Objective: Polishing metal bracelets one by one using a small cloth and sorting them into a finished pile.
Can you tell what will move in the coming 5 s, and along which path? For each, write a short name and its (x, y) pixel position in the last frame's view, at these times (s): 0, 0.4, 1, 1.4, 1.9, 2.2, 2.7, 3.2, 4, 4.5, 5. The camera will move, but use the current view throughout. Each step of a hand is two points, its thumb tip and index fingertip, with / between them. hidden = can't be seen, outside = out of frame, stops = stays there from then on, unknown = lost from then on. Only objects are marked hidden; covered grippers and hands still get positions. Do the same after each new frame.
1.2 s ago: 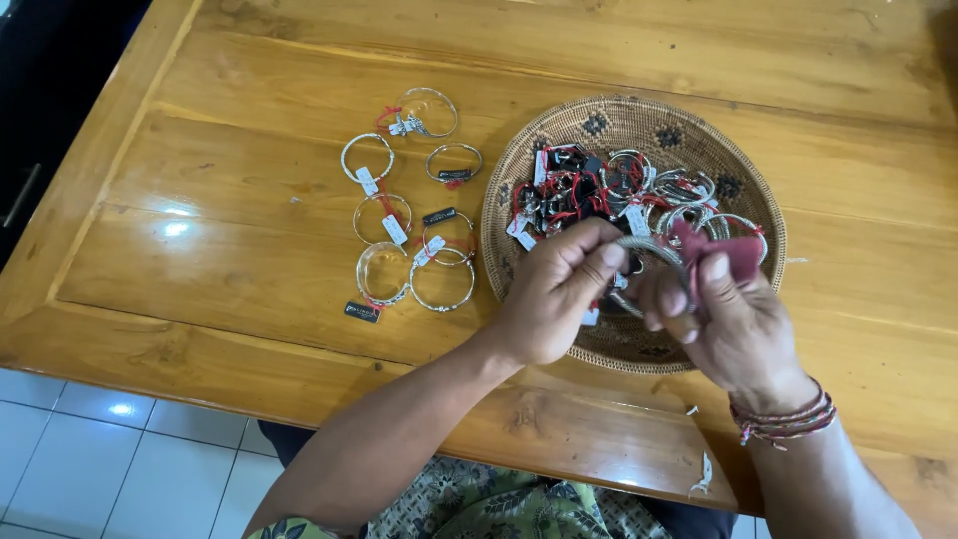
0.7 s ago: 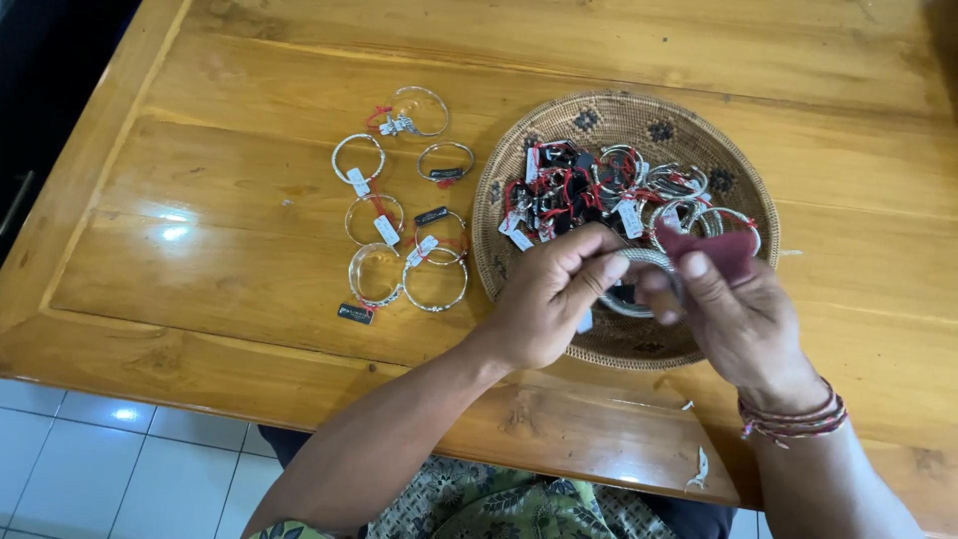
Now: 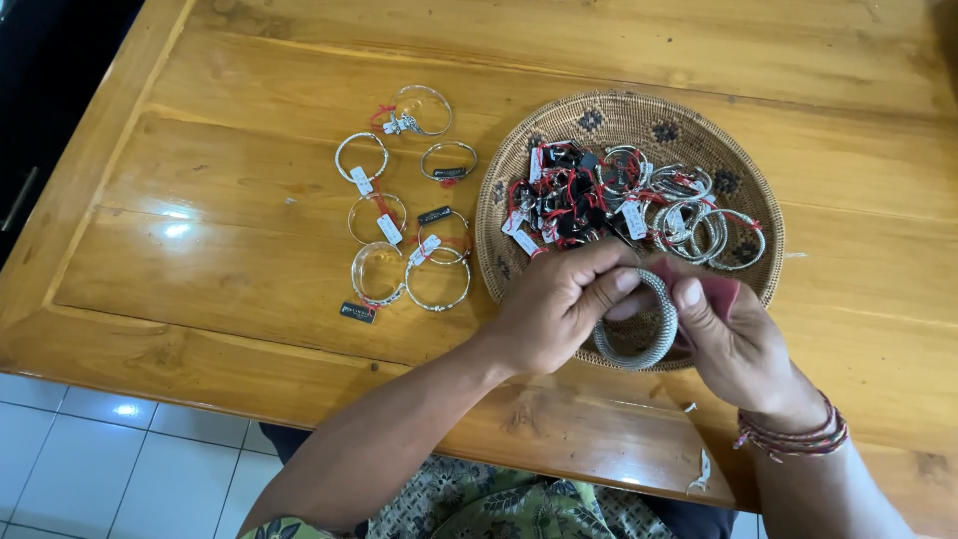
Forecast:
thick textured silver bracelet: (635, 319) (617, 281) (609, 316) (623, 289) (660, 298) (651, 290) (658, 298) (648, 283) (637, 220) (638, 226) (657, 266)
small maroon polishing cloth: (704, 292) (737, 308) (646, 313) (676, 270) (670, 258) (683, 261) (678, 253) (676, 236) (656, 275) (642, 267) (668, 257)
left hand: (637, 275)/(628, 300) (596, 234)/(603, 270) (637, 276)/(637, 305) (622, 241)/(633, 302) (634, 299)/(633, 335) (630, 270)/(632, 307) (638, 288)/(631, 324) (619, 260)/(622, 302) (589, 186)/(597, 237) (595, 192)/(601, 241) (628, 225)/(616, 283)
right hand: (683, 284)/(621, 282) (712, 306)/(714, 310) (659, 330)/(653, 307) (665, 264)/(648, 257) (652, 251)/(630, 256) (672, 255)/(638, 254) (669, 254)/(642, 261) (669, 233)/(629, 248) (651, 263)/(636, 239) (628, 267)/(662, 239) (676, 226)/(662, 255)

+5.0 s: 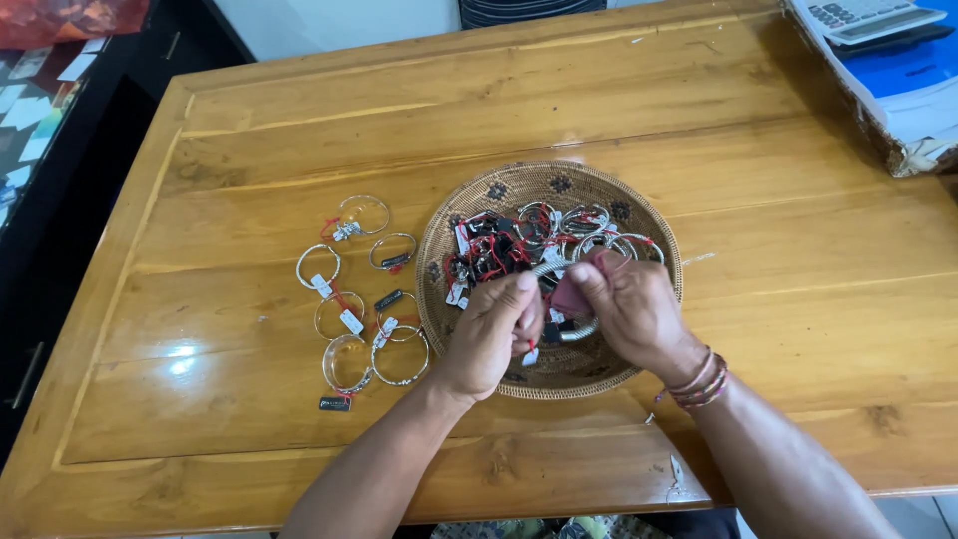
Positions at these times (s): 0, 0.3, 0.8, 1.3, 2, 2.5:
thick textured silver bracelet: (563, 301) (565, 320) (579, 323) (580, 318) (563, 314) (561, 318)
small maroon polishing cloth: (575, 290) (572, 303) (596, 289) (606, 283) (565, 279) (568, 286)
left hand: (525, 274)/(530, 324) (541, 284)/(545, 332) (555, 291)/(569, 328) (553, 289)/(566, 332) (546, 289)/(558, 325) (542, 299)/(546, 338)
right hand: (569, 265)/(573, 289) (560, 283)/(563, 306) (567, 261)/(583, 315) (580, 246)/(584, 301) (568, 263)/(563, 263) (575, 268)/(572, 268)

